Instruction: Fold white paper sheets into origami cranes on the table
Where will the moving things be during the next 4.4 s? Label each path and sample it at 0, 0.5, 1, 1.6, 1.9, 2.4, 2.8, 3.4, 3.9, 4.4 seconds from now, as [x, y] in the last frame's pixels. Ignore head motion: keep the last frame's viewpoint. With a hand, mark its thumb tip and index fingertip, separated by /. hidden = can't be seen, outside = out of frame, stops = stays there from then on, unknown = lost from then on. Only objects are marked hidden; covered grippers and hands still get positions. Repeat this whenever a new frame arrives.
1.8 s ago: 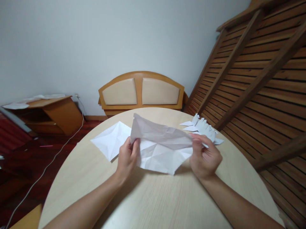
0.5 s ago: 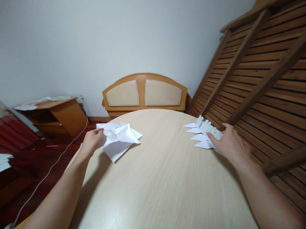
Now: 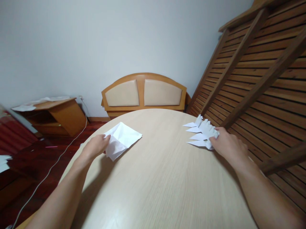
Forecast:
white origami paper crane: [207, 141] [171, 152] [164, 161] [168, 161] [158, 150] [161, 150] [159, 155] [157, 151] [159, 150] [161, 154]
left hand: [112, 137]/[110, 139] [146, 149]/[140, 141] [166, 172]/[163, 162] [161, 165]/[162, 166] [155, 154]/[157, 157] [155, 156]/[155, 159] [154, 153]/[153, 155] [158, 157]/[156, 152] [155, 152]/[158, 154] [156, 154]/[160, 158]
right hand: [212, 135]/[216, 129] [177, 145]/[177, 131] [167, 156]/[162, 149] [173, 145]/[169, 147] [160, 161]/[165, 151] [157, 164]/[157, 158] [161, 156]/[161, 158] [160, 160]/[161, 149] [168, 147]/[166, 147] [166, 154]/[164, 146]

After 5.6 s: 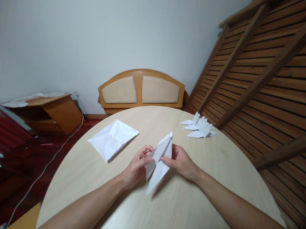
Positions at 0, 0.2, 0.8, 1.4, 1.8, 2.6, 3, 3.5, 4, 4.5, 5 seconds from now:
white origami paper crane: [160, 161] [159, 161] [160, 161] [161, 160] [159, 162] [163, 154] [160, 151] [157, 149] [159, 140] [159, 145] [155, 140]
left hand: [154, 158]/[153, 155] [152, 154]/[156, 157] [158, 161]/[158, 158] [158, 153]/[152, 154] [155, 151]/[152, 152] [158, 160]/[156, 152] [154, 154]/[153, 147] [152, 149]/[148, 149] [144, 142]/[146, 148] [149, 144]/[150, 148] [144, 140]/[146, 142]
right hand: [160, 158]/[160, 152] [161, 158]/[161, 151] [160, 153]/[159, 152] [164, 155]/[163, 151] [171, 143]/[159, 149] [167, 144]/[165, 145] [164, 150]/[163, 146] [163, 148]/[161, 149] [171, 139]/[168, 137] [169, 143]/[165, 139] [164, 144]/[163, 145]

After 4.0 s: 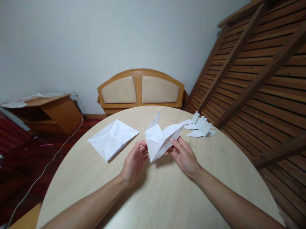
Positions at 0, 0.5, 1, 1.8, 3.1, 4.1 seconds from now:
white origami paper crane: [159, 140] [159, 144] [154, 140] [154, 144] [156, 141] [156, 142]
left hand: [144, 142]/[146, 147] [149, 144]/[150, 148] [144, 140]/[146, 142] [151, 157]/[154, 156] [153, 150]/[148, 148] [157, 153]/[153, 157]
right hand: [171, 139]/[167, 136] [168, 142]/[165, 139] [163, 144]/[162, 145] [164, 149]/[162, 144] [165, 147]/[161, 144] [167, 145]/[166, 143]

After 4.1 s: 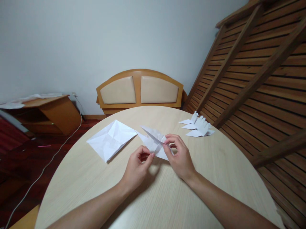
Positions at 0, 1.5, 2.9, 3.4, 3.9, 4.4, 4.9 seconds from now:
white origami paper crane: [155, 142] [159, 142] [106, 133] [107, 133] [110, 139] stops
white origami paper crane: [200, 131] [200, 131] [200, 131] [199, 130] [194, 130] [157, 150] [161, 152]
left hand: [156, 153]/[152, 157] [142, 143]/[141, 143] [91, 132]/[89, 132] [92, 132]/[91, 130] [95, 132]/[90, 130] [158, 162]/[152, 151] [159, 163]/[158, 160]
right hand: [166, 145]/[165, 143] [171, 138]/[170, 139] [196, 128]/[210, 124] [202, 129]/[207, 126] [199, 126]/[201, 127] [166, 141]/[167, 141] [164, 149]/[158, 141]

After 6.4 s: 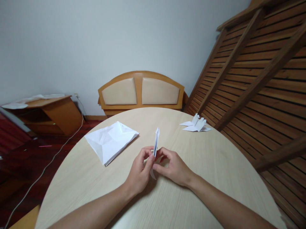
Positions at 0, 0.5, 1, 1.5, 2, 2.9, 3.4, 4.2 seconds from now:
right hand: [152, 165]/[153, 161] [154, 158]/[157, 160] [157, 152]/[157, 150] [157, 153]/[158, 147] [160, 156]/[156, 148] [160, 150]/[160, 145] [157, 158]/[160, 152] [159, 153]/[163, 147]

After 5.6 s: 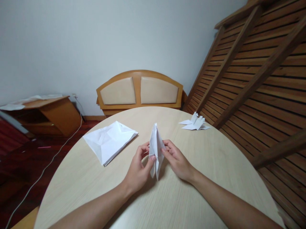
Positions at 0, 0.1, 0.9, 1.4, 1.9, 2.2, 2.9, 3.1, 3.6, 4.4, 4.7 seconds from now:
white origami paper crane: [156, 150] [155, 150] [155, 150] [155, 149] [155, 149] [154, 148] [155, 150] [156, 150] [159, 150] [157, 137] [155, 140]
left hand: [154, 155]/[153, 152] [154, 155]/[153, 154] [151, 152]/[150, 151] [150, 151]/[149, 149] [151, 153]/[152, 147] [151, 155]/[149, 145] [150, 153]/[151, 143] [148, 151]/[152, 144] [152, 154]/[155, 146] [151, 152]/[150, 140] [156, 159]/[146, 136]
right hand: [161, 147]/[157, 148] [160, 148]/[157, 148] [159, 149]/[162, 146] [160, 153]/[159, 144] [157, 157]/[161, 152] [162, 153]/[161, 149] [161, 149]/[160, 141] [161, 148]/[158, 142] [159, 148]/[159, 148] [161, 153]/[157, 146] [156, 163]/[151, 156]

